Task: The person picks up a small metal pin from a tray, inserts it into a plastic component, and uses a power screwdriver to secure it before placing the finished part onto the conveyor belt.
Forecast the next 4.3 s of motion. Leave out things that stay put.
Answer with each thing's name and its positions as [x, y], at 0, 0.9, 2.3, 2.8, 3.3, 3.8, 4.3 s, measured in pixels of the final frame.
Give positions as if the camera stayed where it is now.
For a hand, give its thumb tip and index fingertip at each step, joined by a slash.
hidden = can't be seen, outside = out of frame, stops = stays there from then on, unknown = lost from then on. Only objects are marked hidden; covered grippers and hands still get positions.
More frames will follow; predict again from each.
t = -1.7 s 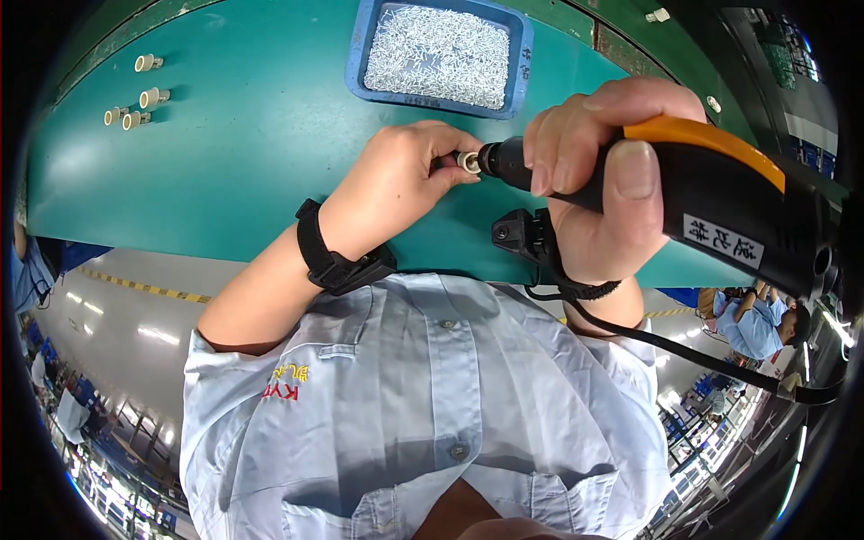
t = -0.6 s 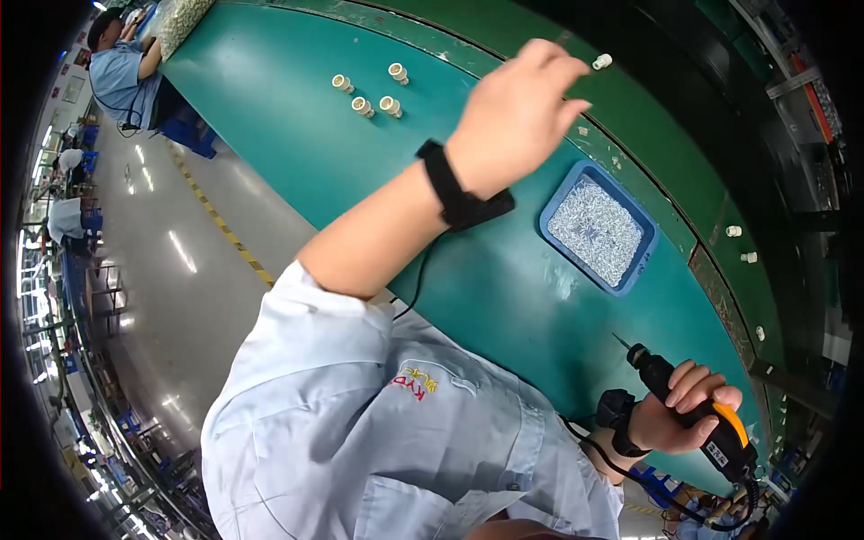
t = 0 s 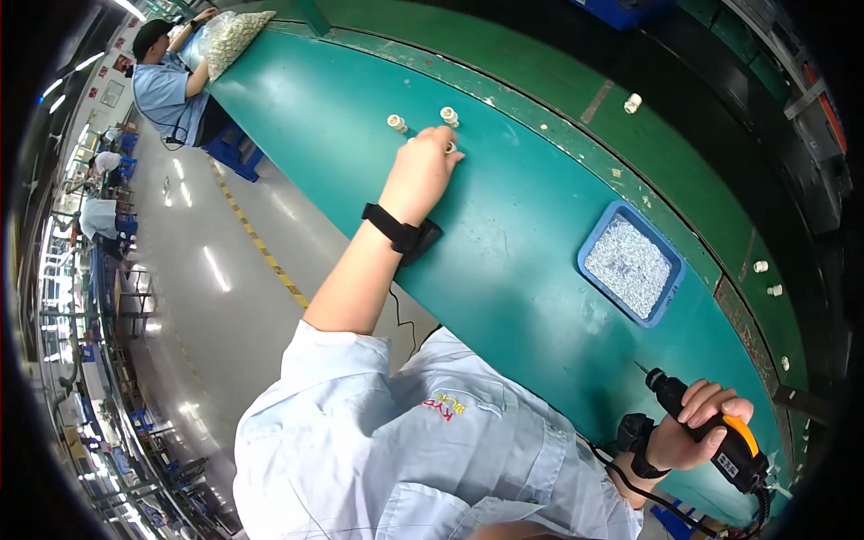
black and orange power screwdriver: [707, 429] [708, 435] [721, 428] [718, 417] [732, 443] [722, 446] [734, 432]
small cream plastic socket: [450, 147] [602, 335] [607, 340] stops
left hand: [456, 156]/[452, 141] [599, 353]/[606, 339] [612, 273]/[616, 266] [624, 266]/[632, 264] [610, 342]/[619, 338] [604, 346]/[614, 344] [601, 360]/[637, 331]
right hand: [718, 437]/[723, 408] [718, 439]/[725, 407] [710, 395]/[722, 388] [703, 395]/[718, 382] [722, 429]/[736, 399] [707, 434]/[723, 405] [730, 431]/[741, 404]

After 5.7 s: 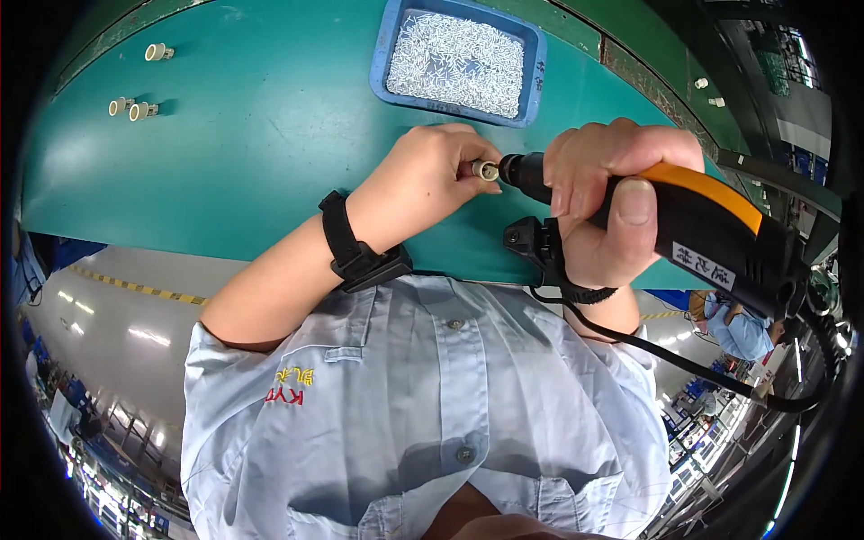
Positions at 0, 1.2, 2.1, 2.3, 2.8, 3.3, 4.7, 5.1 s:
black and orange power screwdriver: [661, 216] [669, 248] [652, 280] [655, 268] [661, 257] [647, 224] [662, 254] [664, 239]
small cream plastic socket: [486, 170] [454, 192] [453, 187] [453, 186] [464, 163] [465, 170] [438, 135] hidden
left hand: [488, 187]/[495, 164] [448, 66]/[450, 61] [469, 200]/[469, 178] [452, 196]/[464, 168] [462, 176]/[474, 156] [464, 181]/[462, 164] [455, 134]/[452, 113] outside
right hand: [637, 196]/[617, 134] [717, 312]/[705, 216] [702, 341]/[693, 255] [696, 330]/[692, 235] [709, 307]/[699, 227] [657, 226]/[625, 146] [718, 332]/[716, 254] [695, 248]/[682, 208]

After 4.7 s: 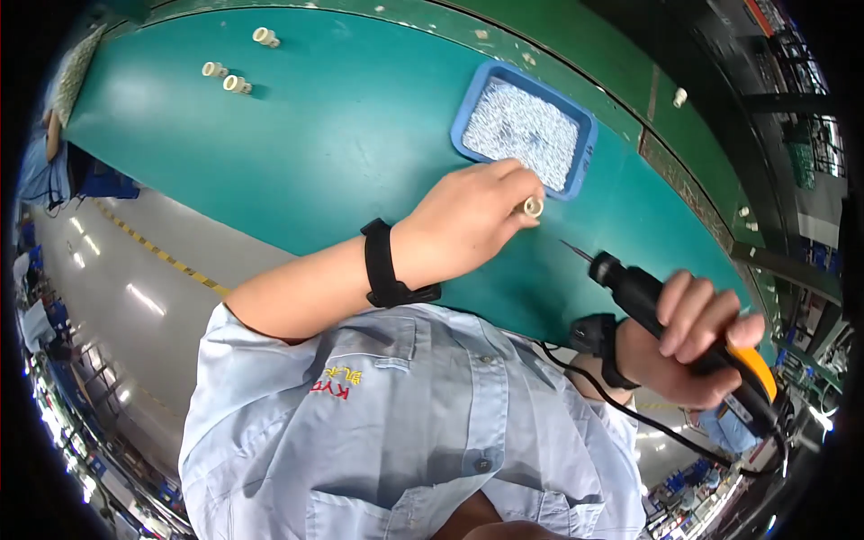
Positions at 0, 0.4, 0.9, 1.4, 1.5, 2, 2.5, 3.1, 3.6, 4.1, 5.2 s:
black and orange power screwdriver: [689, 332] [689, 322] [690, 318] [696, 329] [695, 328] [691, 327] [695, 325] [693, 354] [684, 366] [682, 337] [659, 276]
small cream plastic socket: [533, 207] outside outside hidden hidden hidden hidden hidden hidden hidden hidden
small cream plastic socket: [265, 36] [265, 36] [389, 120] [520, 234] stops
left hand: [529, 205]/[532, 186] outside [272, 47]/[273, 37] [510, 238]/[517, 229] [505, 238]/[515, 228] [531, 202]/[533, 179] [533, 139]/[526, 131] [530, 252]/[540, 242] [518, 276]/[517, 259] [519, 254]/[532, 227] [516, 247]/[528, 230]
right hand: [724, 395]/[730, 334] [712, 331]/[706, 298] [710, 321]/[704, 289] [716, 337]/[713, 297] [716, 339]/[713, 300] [716, 342]/[713, 299] [719, 346]/[717, 299] [731, 424]/[741, 358] [706, 449]/[719, 377] [713, 391]/[711, 309] [645, 257]/[630, 212]

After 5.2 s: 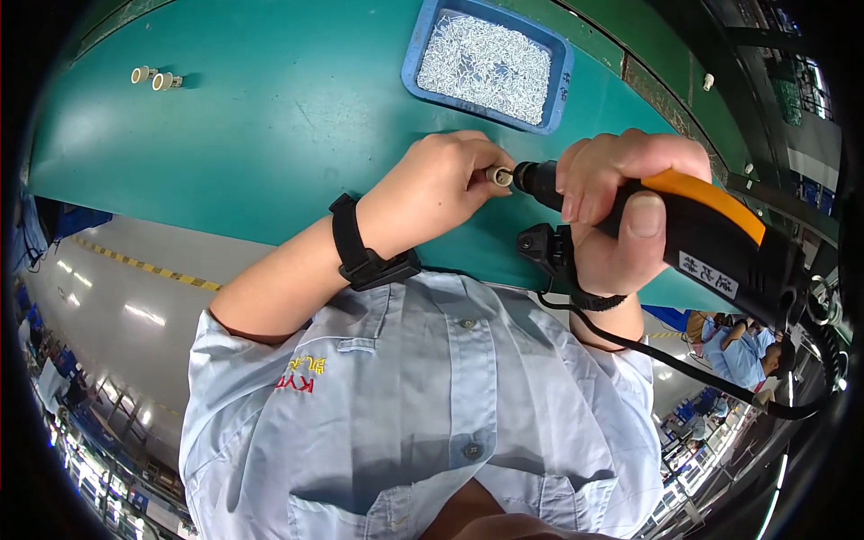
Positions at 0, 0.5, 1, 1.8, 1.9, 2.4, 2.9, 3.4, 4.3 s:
black and orange power screwdriver: [672, 227] [712, 297] [705, 283] [700, 302] [699, 298] [696, 241] [684, 233] [682, 203] [696, 261]
small cream plastic socket: [501, 177] [502, 174] [502, 174] [502, 174] [501, 174] [498, 172] [501, 175] [501, 168] outside
left hand: [498, 190]/[509, 171] [487, 84]/[488, 74] [498, 50]/[499, 43] [505, 209]/[508, 191] [505, 210]/[509, 190] [495, 187]/[502, 162] [499, 189]/[505, 164] [500, 183]/[503, 160] outside
right hand: [656, 205]/[630, 147] [742, 367]/[745, 283] [746, 351]/[748, 265] [737, 384]/[746, 295] [737, 372]/[739, 280] [704, 235]/[675, 156] [661, 206]/[640, 160] [618, 167]/[615, 129] [731, 272]/[724, 220]

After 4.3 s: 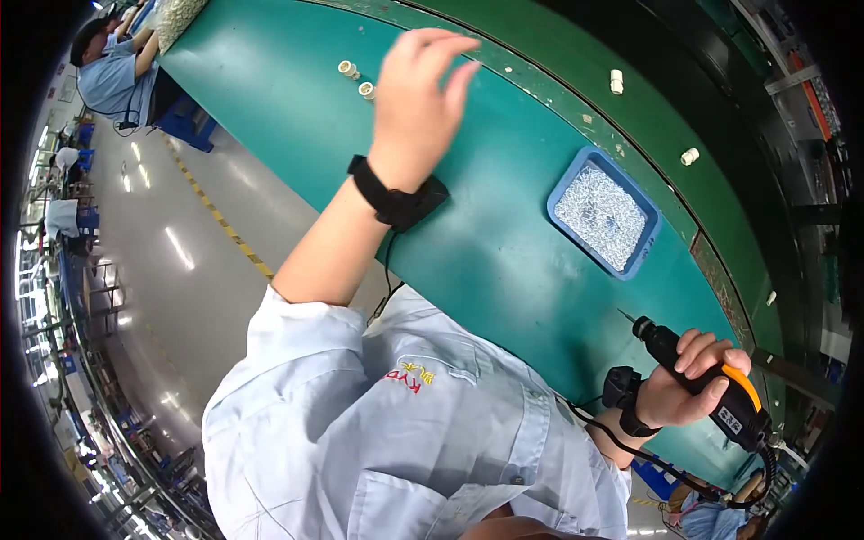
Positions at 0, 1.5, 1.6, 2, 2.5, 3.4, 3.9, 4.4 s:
black and orange power screwdriver: [699, 379] [705, 389] [705, 390] [707, 387] [707, 387] [709, 381] [713, 355] [703, 331]
small cream plastic socket: [367, 90] [367, 90] [367, 90] [367, 90] [367, 90] [367, 90] [585, 288] [593, 291]
left hand: [479, 73]/[474, 44] [598, 233]/[607, 223] [598, 234]/[604, 227] [610, 210]/[617, 203] [595, 311]/[601, 307] [596, 305]/[606, 289] [589, 301]/[596, 284] [592, 302]/[598, 287]
right hand: [723, 388]/[726, 353] [714, 407]/[723, 364] [713, 409]/[722, 366] [714, 412]/[726, 364] [723, 440]/[741, 384] [727, 418]/[735, 361] [729, 367]/[727, 315] [699, 314]/[699, 284]

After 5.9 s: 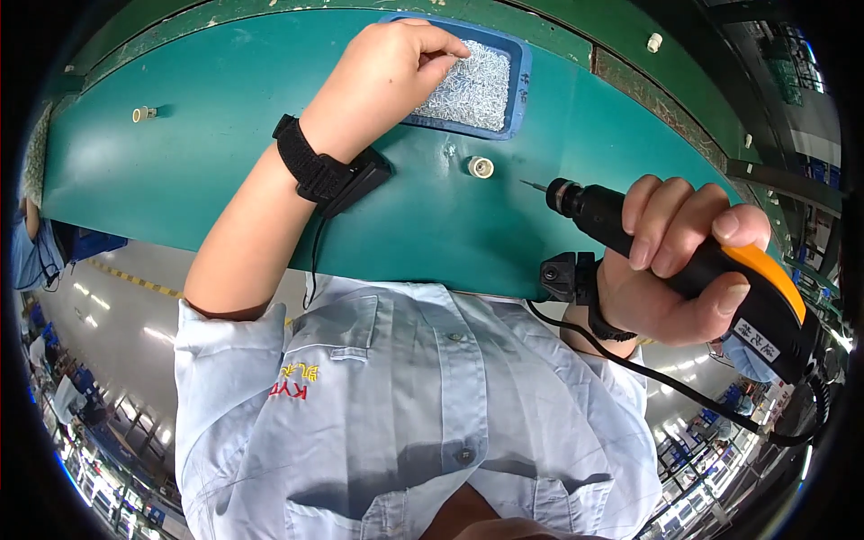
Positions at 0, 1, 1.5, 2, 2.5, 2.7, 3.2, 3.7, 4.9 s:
black and orange power screwdriver: [686, 259] [678, 265] [681, 201] [649, 188] [698, 285] [679, 273] [679, 245] [682, 259] [689, 262]
small cream plastic socket: [481, 167] [481, 167] [476, 172] [480, 172] outside outside outside outside hidden
small cream plastic socket: [143, 115] [143, 115] [143, 115] [143, 115] [143, 115] [143, 115] [143, 115] [220, 114] [466, 176]
left hand: [454, 63]/[458, 54] [495, 188]/[490, 173] [475, 188]/[482, 163] [480, 185]/[486, 163] [457, 1]/outside outside [134, 112]/[118, 117] [287, 113]/[276, 99] [453, 100]/[448, 94]
right hand: [739, 340]/[735, 227] [733, 328]/[728, 218] [627, 160]/[616, 103] [569, 147]/[570, 109] [748, 351]/[748, 279] [726, 318]/[718, 247] [730, 258]/[714, 205] [729, 277]/[715, 213] [731, 317]/[724, 227]

